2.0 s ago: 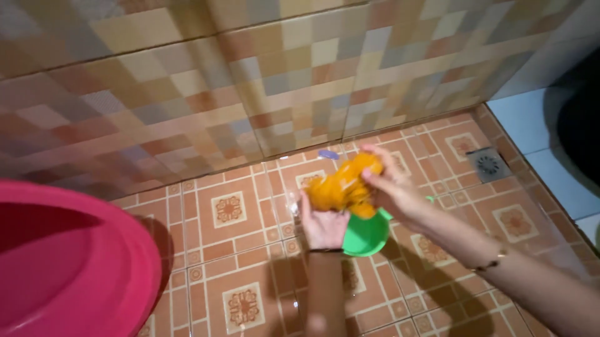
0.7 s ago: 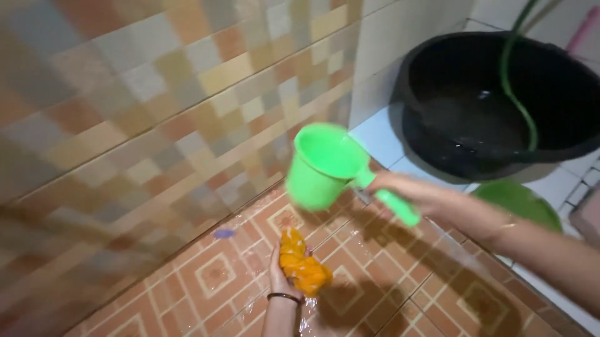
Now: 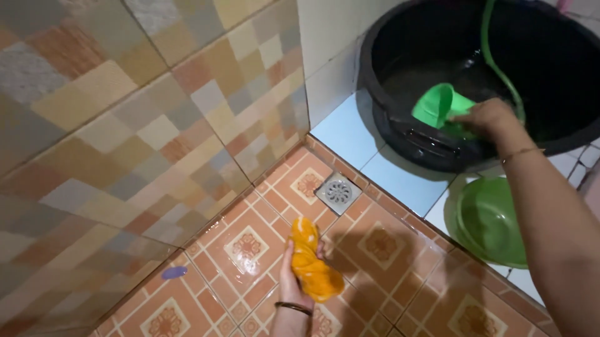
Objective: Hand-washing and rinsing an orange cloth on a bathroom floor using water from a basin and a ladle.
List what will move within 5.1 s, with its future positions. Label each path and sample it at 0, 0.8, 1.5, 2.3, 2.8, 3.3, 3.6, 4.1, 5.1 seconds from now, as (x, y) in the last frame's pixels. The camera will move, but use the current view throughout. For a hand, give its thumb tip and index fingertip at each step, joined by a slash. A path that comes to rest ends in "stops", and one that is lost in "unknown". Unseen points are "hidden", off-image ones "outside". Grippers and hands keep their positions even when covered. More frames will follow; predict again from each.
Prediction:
orange cloth: (312, 261) (219, 315) outside outside outside outside outside outside outside
green plastic ladle: (443, 110) (293, 178) outside outside outside outside outside outside outside
left hand: (290, 239)/(310, 231) (185, 315)/(212, 292) outside outside outside outside outside outside outside
right hand: (454, 121)/(468, 114) (365, 201)/(357, 201) outside outside outside outside outside outside outside

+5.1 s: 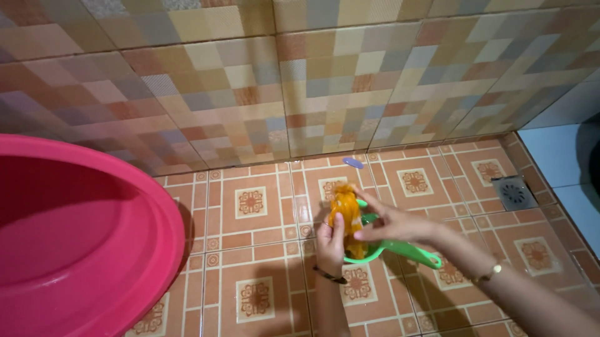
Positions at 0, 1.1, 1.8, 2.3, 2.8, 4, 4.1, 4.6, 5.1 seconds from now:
orange cloth: (348, 218) (344, 225) (355, 234) (394, 195) (354, 221) (419, 188) (389, 205) (348, 219) (356, 235)
left hand: (338, 216)/(347, 208) (332, 227)/(319, 217) (330, 220)/(331, 210) (333, 220)/(332, 210) (332, 221)/(332, 210) (340, 227)/(330, 213) (339, 225)/(331, 213) (332, 221)/(331, 210) (331, 220)/(331, 210)
right hand: (355, 232)/(345, 188) (349, 243)/(344, 230) (356, 221)/(356, 220) (430, 157)/(423, 152) (342, 229)/(344, 224) (464, 119)/(465, 111) (408, 166)/(407, 161) (343, 232)/(345, 230) (352, 215)/(353, 215)

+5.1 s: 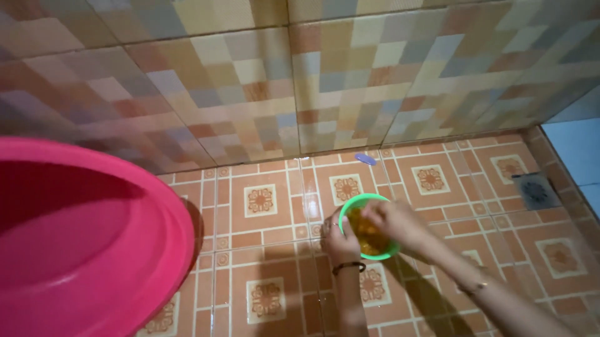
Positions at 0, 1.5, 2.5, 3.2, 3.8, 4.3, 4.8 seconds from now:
orange cloth: (368, 233) (365, 233) (389, 208) (408, 153) (426, 192) (351, 182) (342, 220)
left hand: (342, 217)/(342, 206) (349, 218)/(341, 200) (361, 161)/(350, 158) (390, 200)/(372, 181) (424, 159)/(418, 137) (316, 166)/(298, 148) (302, 225)/(322, 200)
right hand: (365, 213)/(366, 212) (366, 225)/(368, 222) (446, 188)/(433, 173) (497, 99)/(487, 83) (400, 240)/(421, 178) (384, 192)/(382, 173) (371, 212)/(356, 196)

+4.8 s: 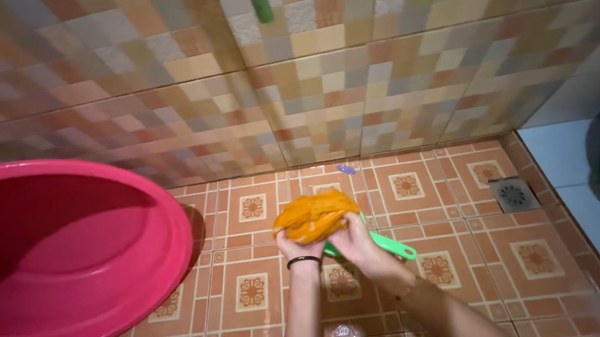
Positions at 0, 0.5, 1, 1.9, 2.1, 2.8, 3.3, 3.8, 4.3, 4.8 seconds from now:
orange cloth: (315, 216) (283, 227) (283, 229) (274, 220) (274, 226) (266, 229) (278, 238) (275, 227) (272, 243) (275, 250)
left hand: (282, 221)/(300, 201) (259, 234)/(273, 211) (261, 224)/(270, 211) (264, 228)/(259, 214) (252, 234)/(260, 216) (246, 237)/(239, 222) (253, 227)/(259, 226) (264, 230)/(254, 220) (257, 236)/(253, 231) (254, 245)/(245, 235)
right hand: (337, 208)/(326, 195) (296, 245)/(298, 212) (305, 239)/(300, 226) (281, 231)/(281, 202) (286, 240)/(287, 228) (275, 246)/(269, 213) (294, 256)/(294, 252) (284, 237)/(283, 210) (286, 266)/(277, 249) (376, 214)/(382, 200)

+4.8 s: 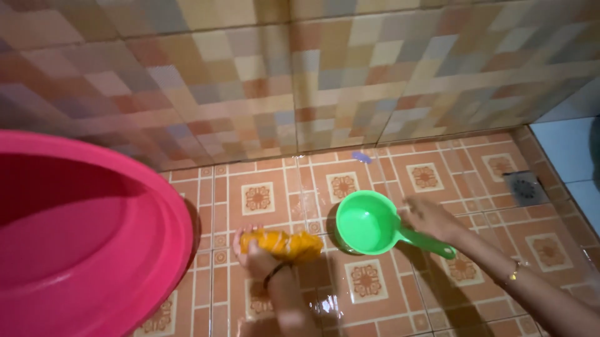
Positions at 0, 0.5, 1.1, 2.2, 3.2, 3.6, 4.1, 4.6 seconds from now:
orange cloth: (280, 245) (282, 255) (296, 258) (303, 262) (478, 193) (560, 186) (530, 176) (340, 221)
green plastic ladle: (367, 223) (367, 216) (375, 202) (391, 173) outside outside outside (475, 183)
left hand: (256, 240)/(244, 228) (258, 248)/(246, 236) (275, 251)/(260, 233) (286, 253)/(272, 235) (458, 183)/(467, 183) (534, 176)/(544, 173) (499, 167)/(511, 163) (311, 217)/(319, 197)
right hand: (399, 208)/(401, 192) (399, 237)/(402, 240) (403, 233)/(400, 224) (414, 226)/(413, 201) outside outside outside (486, 220)/(469, 218)

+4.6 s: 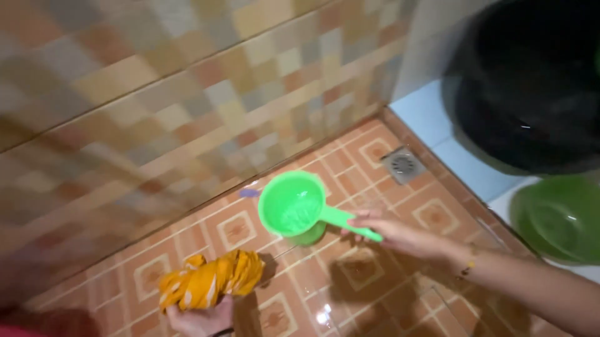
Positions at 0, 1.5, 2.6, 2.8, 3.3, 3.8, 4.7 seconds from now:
orange cloth: (211, 280) (261, 279) (251, 274) (255, 264) (250, 232) (274, 265) (254, 264)
green plastic ladle: (294, 207) (233, 288) stops
left hand: (169, 293)/(184, 265) (253, 285)/(258, 277) (244, 300)/(234, 262) (279, 277)/(255, 259) (210, 247)/(211, 237) (258, 247)/(259, 248) (232, 263)/(236, 252)
right hand: (351, 221)/(342, 222) (263, 280)/(257, 272) (276, 248)/(266, 247) (248, 246)/(237, 246) (256, 183)/(248, 172) (271, 246)/(268, 240) (256, 241)/(260, 242)

